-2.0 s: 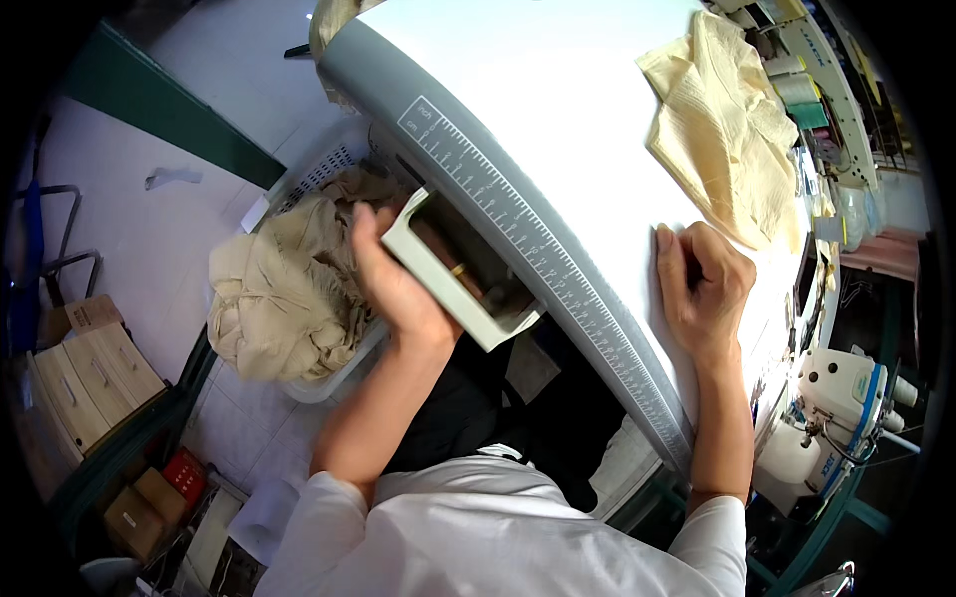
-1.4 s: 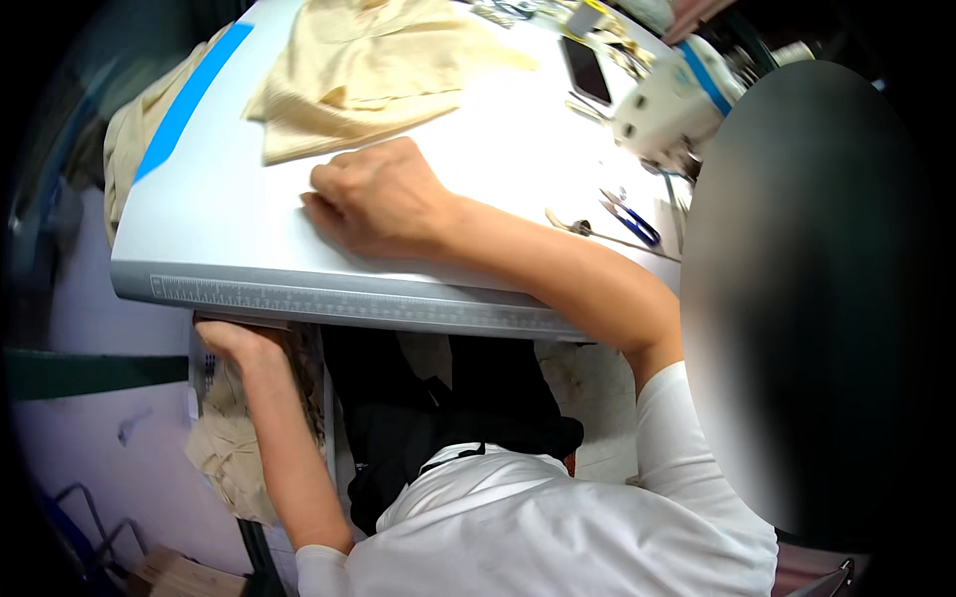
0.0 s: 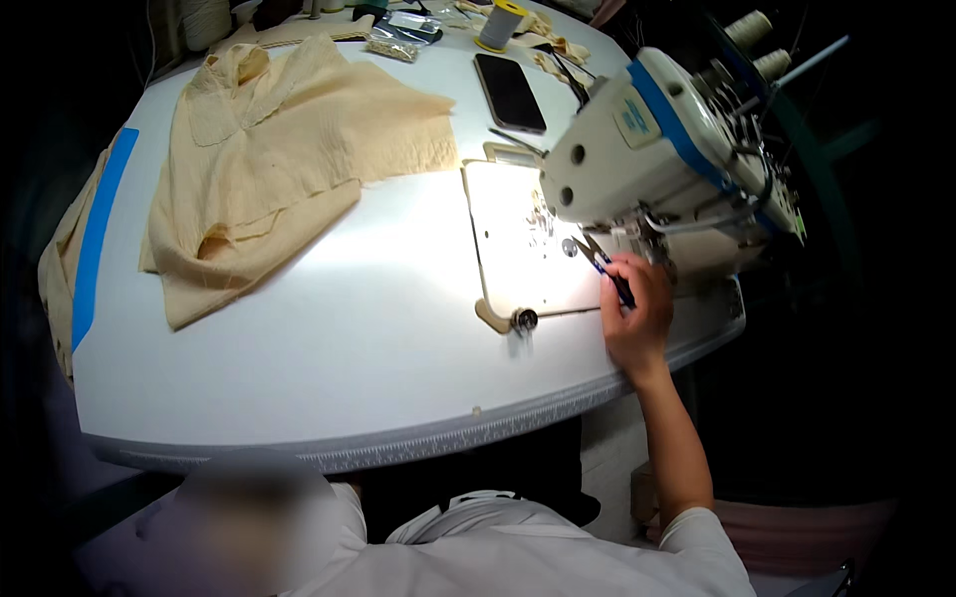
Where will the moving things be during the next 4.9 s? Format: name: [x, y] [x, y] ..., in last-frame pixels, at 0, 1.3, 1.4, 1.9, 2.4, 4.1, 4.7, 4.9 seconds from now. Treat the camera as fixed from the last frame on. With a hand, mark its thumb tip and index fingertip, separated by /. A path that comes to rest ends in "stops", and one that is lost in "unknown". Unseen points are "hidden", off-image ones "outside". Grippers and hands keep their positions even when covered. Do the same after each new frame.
gold bobbin case: hidden hidden hidden [487, 483] [527, 408] [361, 282] [406, 228] [411, 209]
left hand: [385, 299]/[375, 285] [382, 290]/[370, 280] [378, 318]/[368, 309] [468, 485]/[480, 462] [516, 423]/[517, 379] [363, 285]/[362, 261] [395, 242]/[410, 202] [402, 222]/[416, 184]
right hand: [607, 283]/[612, 273] [604, 293]/[611, 273] [604, 289]/[613, 266] [520, 501]/[511, 469] [527, 419]/[533, 398] [739, 510]/[750, 504] [433, 241]/[417, 220] [432, 219]/[421, 193]

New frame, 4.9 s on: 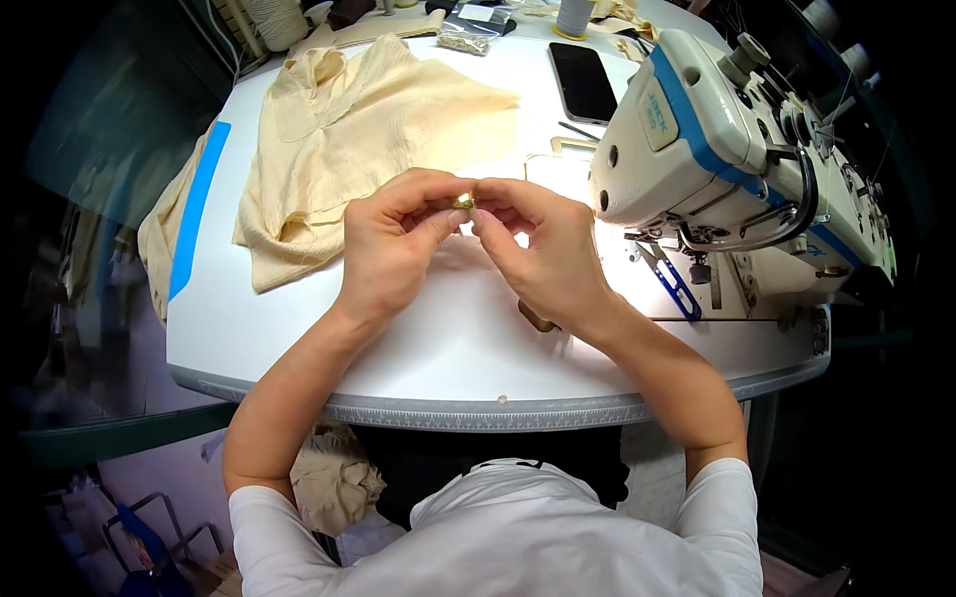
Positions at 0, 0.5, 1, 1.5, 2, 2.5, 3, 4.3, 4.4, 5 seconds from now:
gold bobbin case: [463, 206] [451, 216] [452, 220] [456, 226] [457, 232] [457, 242] [457, 244] [453, 275] [452, 279] [453, 233]
left hand: [457, 217]/[469, 183] [453, 231]/[452, 203] [451, 233]/[458, 210] [450, 239]/[463, 212] [451, 242]/[460, 216] [450, 248]/[453, 230] [450, 251]/[452, 236] [448, 282]/[446, 257] [446, 283]/[445, 261] [447, 243]/[460, 218]
right hand: [481, 216]/[473, 191] [485, 230]/[478, 209] [476, 226]/[469, 216] [476, 220]/[466, 219] [476, 225]/[467, 229] [473, 231]/[468, 240] [472, 235]/[473, 244] [471, 263]/[474, 255] [470, 265]/[473, 257] [478, 230]/[472, 235]

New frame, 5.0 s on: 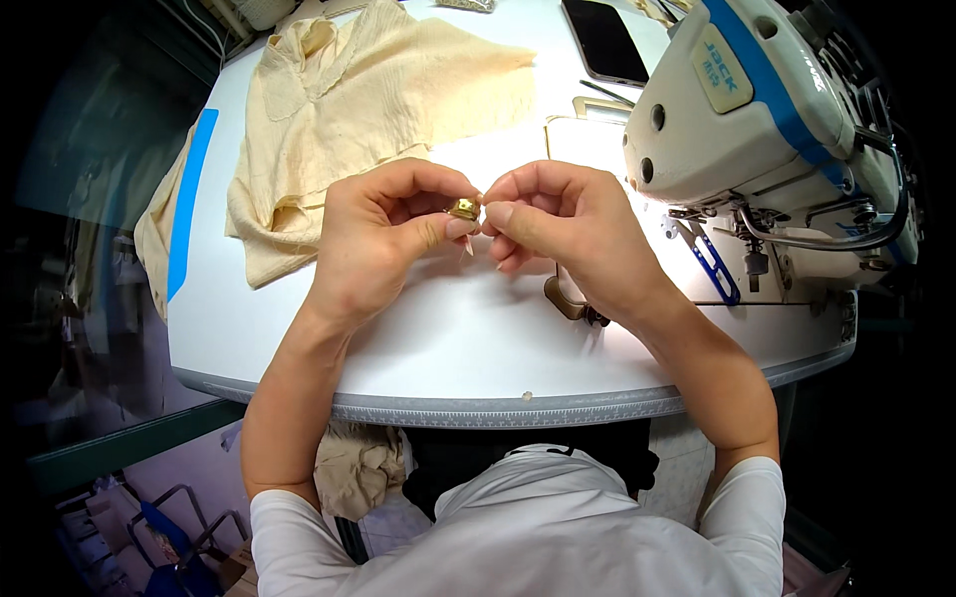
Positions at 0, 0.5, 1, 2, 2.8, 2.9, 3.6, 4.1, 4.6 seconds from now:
gold bobbin case: [465, 209] [464, 212] [462, 210] [457, 209] [466, 231] [468, 233] [466, 227] [458, 207] [455, 203]
left hand: [459, 221]/[472, 192] [454, 220]/[470, 194] [453, 221]/[466, 195] [449, 218]/[457, 191] [457, 235]/[475, 214] [457, 237]/[474, 217] [465, 237]/[475, 218] [457, 222]/[459, 196] [454, 220]/[460, 193]
right hand: [495, 205]/[488, 211] [484, 206]/[481, 217] [482, 204]/[475, 219] [479, 200]/[470, 217] [490, 227]/[490, 233] [493, 229]/[492, 228] [500, 222]/[499, 215] [485, 204]/[478, 198] [473, 209]/[468, 198]

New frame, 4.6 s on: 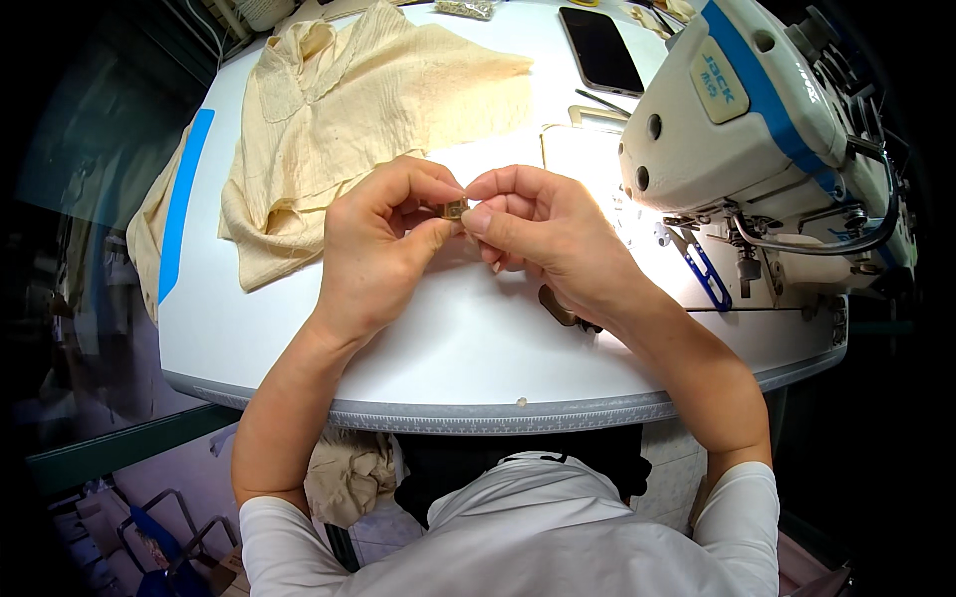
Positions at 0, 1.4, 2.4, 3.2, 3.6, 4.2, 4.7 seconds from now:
beige plastic drawer: hidden hidden hidden [296, 388] [289, 387] [265, 407] hidden
gold bobbin case: [454, 209] [433, 210] [416, 180] [399, 187] [399, 187] [416, 199] [408, 204]
left hand: [451, 226]/[457, 199] [437, 215]/[438, 200] [420, 189]/[425, 170] [241, 390]/[255, 383] [254, 393]/[269, 383] [434, 243]/[413, 191] [405, 214]/[407, 186]
right hand: [470, 216]/[465, 204] [459, 210]/[463, 216] [500, 226]/[500, 215] [452, 308]/[430, 303] [436, 219]/[448, 182] [433, 201]/[438, 172] [409, 232]/[403, 194]

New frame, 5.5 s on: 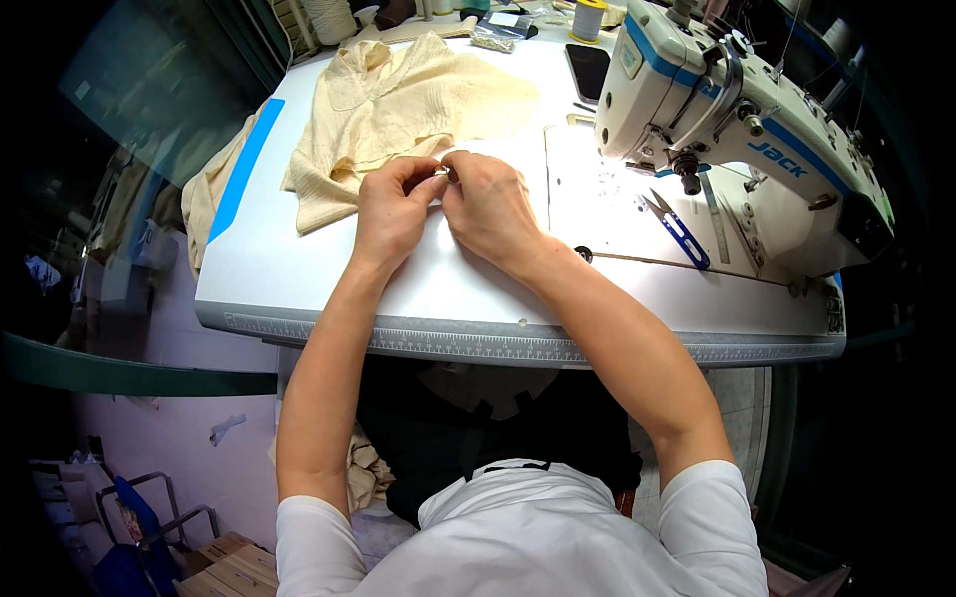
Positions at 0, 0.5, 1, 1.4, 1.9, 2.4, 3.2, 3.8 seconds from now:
beige plastic drawer: hidden hidden hidden hidden [300, 347] [298, 387] [294, 431] [294, 418]
gold bobbin case: [442, 170] [430, 176] [332, 252] [339, 246] [342, 237] stops
left hand: [439, 178]/[440, 165] [434, 183]/[430, 179] [340, 257]/[333, 242] [350, 247]/[346, 231] [272, 348]/[283, 342] [285, 404]/[289, 388] [293, 469]/[294, 443] [291, 469]/[291, 449]
right hand: [453, 185]/[452, 176] [458, 184]/[470, 191] [485, 179]/[486, 183] [445, 204]/[443, 201] [392, 280]/[382, 269] [398, 275]/[385, 265] [322, 445]/[300, 414] [325, 498]/[307, 456]

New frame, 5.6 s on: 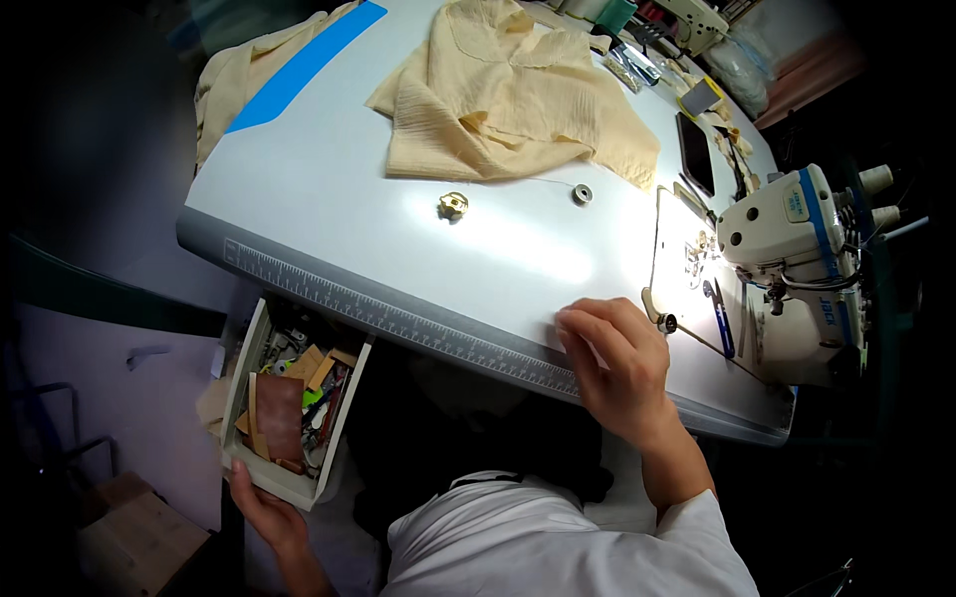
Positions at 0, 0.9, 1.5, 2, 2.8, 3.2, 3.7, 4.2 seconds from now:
beige plastic drawer: [294, 403] [303, 370] stops
gold bobbin case: [453, 206] [490, 228] [526, 237] [525, 240] [593, 273] [587, 270] [648, 327] [664, 329]
left hand: [230, 465]/[232, 446] [475, 239]/[486, 211] [518, 253]/[522, 217] [526, 250]/[517, 227] [585, 265]/[585, 249] [582, 283]/[586, 255] [640, 344]/[653, 309] [660, 343]/[668, 311]
right hand: [568, 332]/[571, 319] [626, 379]/[637, 366] [616, 376]/[628, 363] [615, 374]/[629, 363] [674, 348]/[691, 333] [646, 331]/[663, 308] [661, 341]/[654, 314] [684, 326]/[659, 311]

